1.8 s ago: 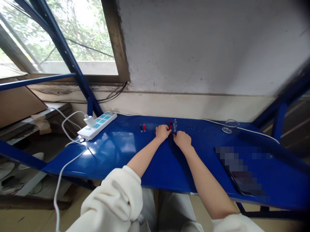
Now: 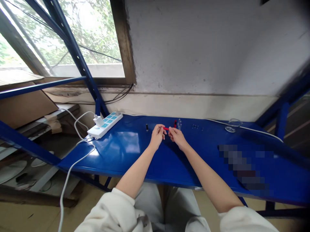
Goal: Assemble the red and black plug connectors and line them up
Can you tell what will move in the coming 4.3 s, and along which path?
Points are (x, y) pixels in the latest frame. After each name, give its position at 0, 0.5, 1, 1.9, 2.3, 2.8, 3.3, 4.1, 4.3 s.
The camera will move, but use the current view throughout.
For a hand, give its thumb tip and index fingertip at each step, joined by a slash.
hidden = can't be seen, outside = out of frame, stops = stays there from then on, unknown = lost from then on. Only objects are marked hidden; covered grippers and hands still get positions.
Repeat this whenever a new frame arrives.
red plug connector: (166, 129) (164, 129) (163, 127) (174, 129) stops
black plug connector: (147, 127) (147, 127) (147, 127) (147, 127) (147, 127) (147, 127) (151, 127) (159, 127) (163, 129)
clear plastic sleeve: hidden (167, 129) (168, 129) (179, 132) (180, 132) hidden hidden hidden hidden
left hand: (164, 127)/(165, 127) (162, 126)/(163, 127) (165, 127)/(166, 129) (175, 132)/(174, 132) (175, 130)/(174, 131) (171, 128)/(168, 126) (150, 125)/(144, 117) (161, 127)/(161, 126) (166, 129)/(166, 128)
right hand: (170, 127)/(170, 134) (168, 131)/(166, 130) (169, 132)/(168, 131) (179, 133)/(180, 134) (179, 133)/(180, 134) (180, 134)/(182, 135) (172, 133)/(178, 140) (170, 131)/(171, 136) (172, 129)/(172, 137)

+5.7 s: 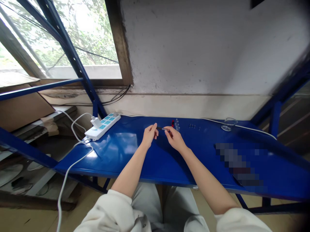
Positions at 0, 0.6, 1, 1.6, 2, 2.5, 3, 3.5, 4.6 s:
black plug connector: (158, 129) (159, 126) (172, 132) (170, 133) (169, 134) (165, 129) (169, 129) (170, 133) (144, 127)
clear plastic sleeve: (164, 129) (175, 135) (179, 133) (178, 134) (178, 135) (172, 134) (172, 135) hidden hidden
left hand: (157, 124)/(156, 133) (164, 127)/(163, 126) (175, 134)/(172, 135) (173, 136)/(175, 129) (168, 134)/(169, 133) (165, 129)/(166, 128) (168, 132)/(170, 127) (170, 133)/(171, 132) (147, 128)/(145, 129)
right hand: (166, 132)/(163, 129) (175, 137)/(175, 136) (179, 136)/(179, 135) (178, 137)/(178, 136) (179, 136)/(179, 136) (173, 135)/(174, 136) (172, 136)/(173, 136) (172, 135)/(171, 134) (170, 136)/(168, 134)

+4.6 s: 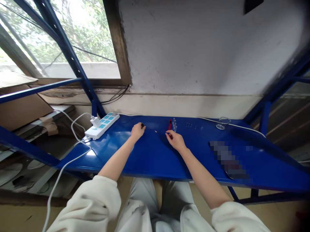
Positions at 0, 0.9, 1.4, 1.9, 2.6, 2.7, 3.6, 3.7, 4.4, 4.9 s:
red plug connector: (169, 128) (169, 128) (169, 128) (168, 129) (165, 131) (165, 132) (163, 130) (163, 130) (164, 129) (166, 131)
left hand: (145, 127)/(144, 128) (143, 129)/(141, 130) (143, 129)/(141, 125) (167, 135)/(171, 125) (163, 132)/(163, 131) (163, 133)/(162, 132) (161, 131)/(160, 131) (161, 131)/(160, 131) (162, 130)/(162, 132) (164, 132)/(163, 131)
right hand: (167, 134)/(165, 133) (169, 133)/(167, 132) (176, 132)/(175, 134) (175, 134)/(175, 133) (173, 135)/(171, 132) (173, 135)/(171, 132) (175, 127)/(173, 128) (175, 127)/(173, 128) (175, 126)/(173, 127) (171, 129)/(167, 127)

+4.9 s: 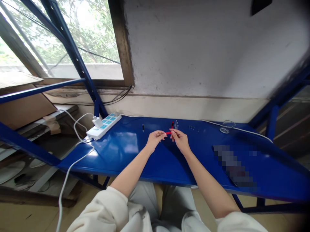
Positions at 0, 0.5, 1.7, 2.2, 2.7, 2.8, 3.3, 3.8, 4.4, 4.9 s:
red plug connector: (168, 133) (156, 123) (146, 129) stops
red plug connector: (172, 128) (172, 128) (172, 128) (172, 128) (170, 129) (169, 129) (168, 130) (164, 132) stops
left hand: (166, 134)/(165, 134) (155, 122)/(154, 121) (146, 127)/(147, 126) (150, 123)/(151, 119) (169, 133)/(174, 124) (168, 133)/(174, 125) (167, 130)/(167, 129) (162, 133)/(161, 133) stops
right hand: (173, 132)/(169, 130) (172, 134)/(169, 130) (172, 134)/(168, 132) (175, 133)/(173, 134) (178, 136)/(177, 134) (177, 136)/(176, 134) (173, 136)/(173, 132) (172, 135)/(174, 130) (174, 132)/(172, 131) (176, 130)/(175, 130)

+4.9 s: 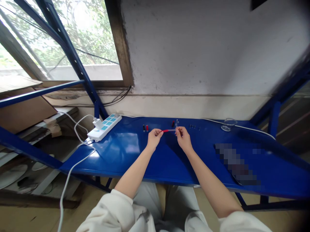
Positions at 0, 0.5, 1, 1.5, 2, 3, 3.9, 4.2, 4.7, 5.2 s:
red plug connector: (166, 131) (168, 132) (168, 127) (151, 128) (151, 128) hidden (151, 128) stops
black plug connector: (172, 125) (172, 125) (172, 125) (172, 125) (172, 125) (172, 125) (170, 128) (169, 128) (166, 132) (165, 131)
left hand: (163, 132)/(161, 131) (166, 132)/(166, 132) (168, 125)/(168, 125) (150, 126)/(151, 127) (151, 127)/(151, 127) (163, 123)/(167, 119) (172, 127)/(174, 125) (169, 130)/(170, 128) (165, 132)/(163, 132) (165, 132)/(163, 131)

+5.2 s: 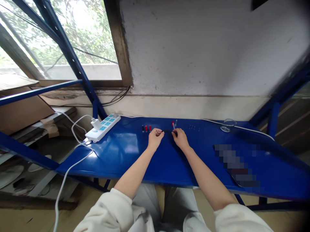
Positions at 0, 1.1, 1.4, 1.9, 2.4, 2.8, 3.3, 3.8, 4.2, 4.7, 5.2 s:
black plug connector: (165, 131) (168, 133) (168, 131) (156, 127) stops
left hand: (164, 133)/(162, 132) (167, 134)/(165, 133) (166, 130)/(165, 129) (157, 125)/(157, 124) (155, 126)/(155, 126) (155, 127)/(155, 126) (155, 126)/(155, 125) (163, 120)/(164, 120) (171, 129)/(171, 119) (171, 125)/(174, 124) (168, 129)/(167, 129)

